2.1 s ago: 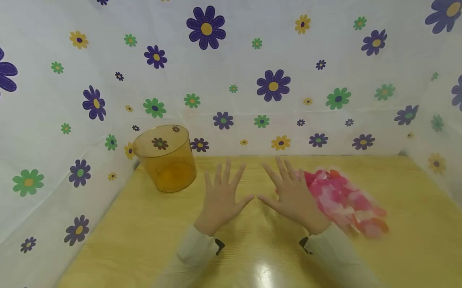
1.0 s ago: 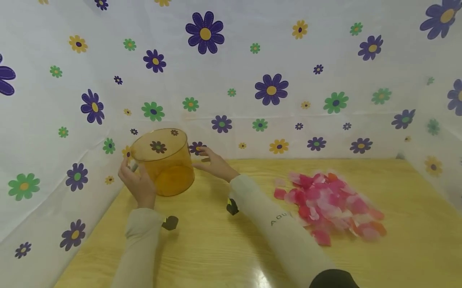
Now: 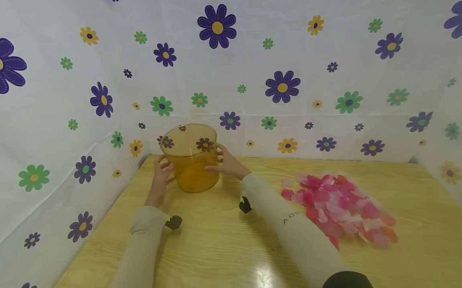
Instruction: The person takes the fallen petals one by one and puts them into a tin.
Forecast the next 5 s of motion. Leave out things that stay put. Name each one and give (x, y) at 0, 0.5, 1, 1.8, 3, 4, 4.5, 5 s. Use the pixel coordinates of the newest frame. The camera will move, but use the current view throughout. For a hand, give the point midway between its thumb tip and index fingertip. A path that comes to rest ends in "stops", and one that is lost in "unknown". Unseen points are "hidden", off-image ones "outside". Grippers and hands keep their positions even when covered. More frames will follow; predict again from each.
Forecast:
translucent amber plastic tub: (192, 158) (219, 166) (247, 182) (255, 194) (259, 196) stops
left hand: (166, 157) (196, 167) (217, 174) (221, 163) (231, 173) (220, 167) stops
right hand: (205, 155) (233, 162) (258, 174) (271, 182) (283, 175) (315, 174) unknown

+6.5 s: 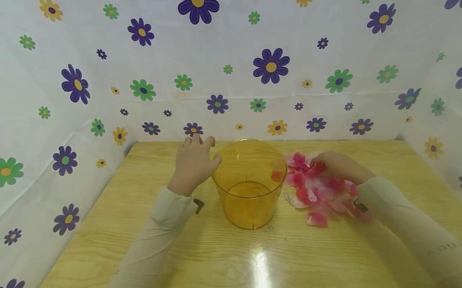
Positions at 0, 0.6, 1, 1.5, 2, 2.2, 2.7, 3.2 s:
bunch of pink and red petals: (316, 169) (316, 161) (317, 160) (318, 156) (317, 151) (317, 152) (317, 148) (303, 128)
right hand: (300, 170) (298, 166) (299, 165) (301, 158) (300, 156) (301, 156) (301, 151) (285, 129)

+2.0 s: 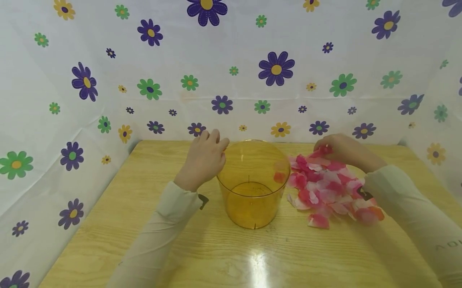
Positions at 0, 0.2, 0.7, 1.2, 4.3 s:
bunch of pink and red petals: (320, 154) (320, 154) (320, 151) (307, 130) (256, 200)
right hand: (303, 157) (304, 158) (304, 153) (289, 130) (311, 174)

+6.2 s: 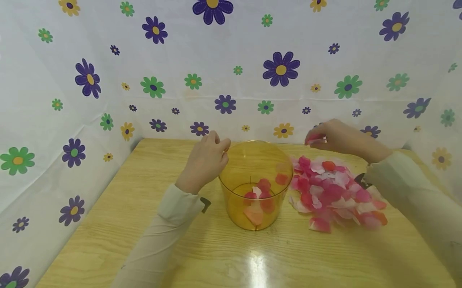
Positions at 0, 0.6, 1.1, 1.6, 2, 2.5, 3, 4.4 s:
small bunch of pink and white petals: (315, 141) (256, 164) (247, 192) stops
small bunch of bright pink petals: hidden hidden hidden hidden hidden (323, 177) (332, 170) (284, 147)
right hand: (296, 148) (251, 159) (280, 148) (304, 180) (301, 185) (306, 179) (314, 171) (268, 151)

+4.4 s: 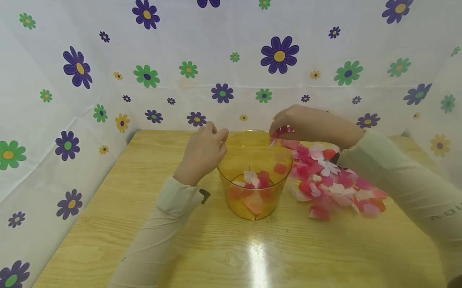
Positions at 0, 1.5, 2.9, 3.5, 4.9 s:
small bunch of bright pink petals: (283, 138) (249, 180) (249, 180) (249, 180) hidden
small bunch of pale pink petals: hidden (325, 166) (330, 158) (321, 128) (249, 179)
right hand: (266, 141) (307, 172) (313, 161) (306, 135) (246, 166)

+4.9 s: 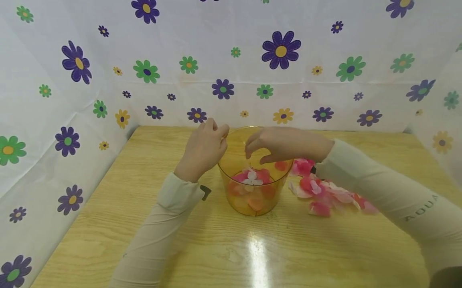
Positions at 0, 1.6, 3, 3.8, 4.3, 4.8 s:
right hand: (246, 163) (286, 166) (289, 168) stops

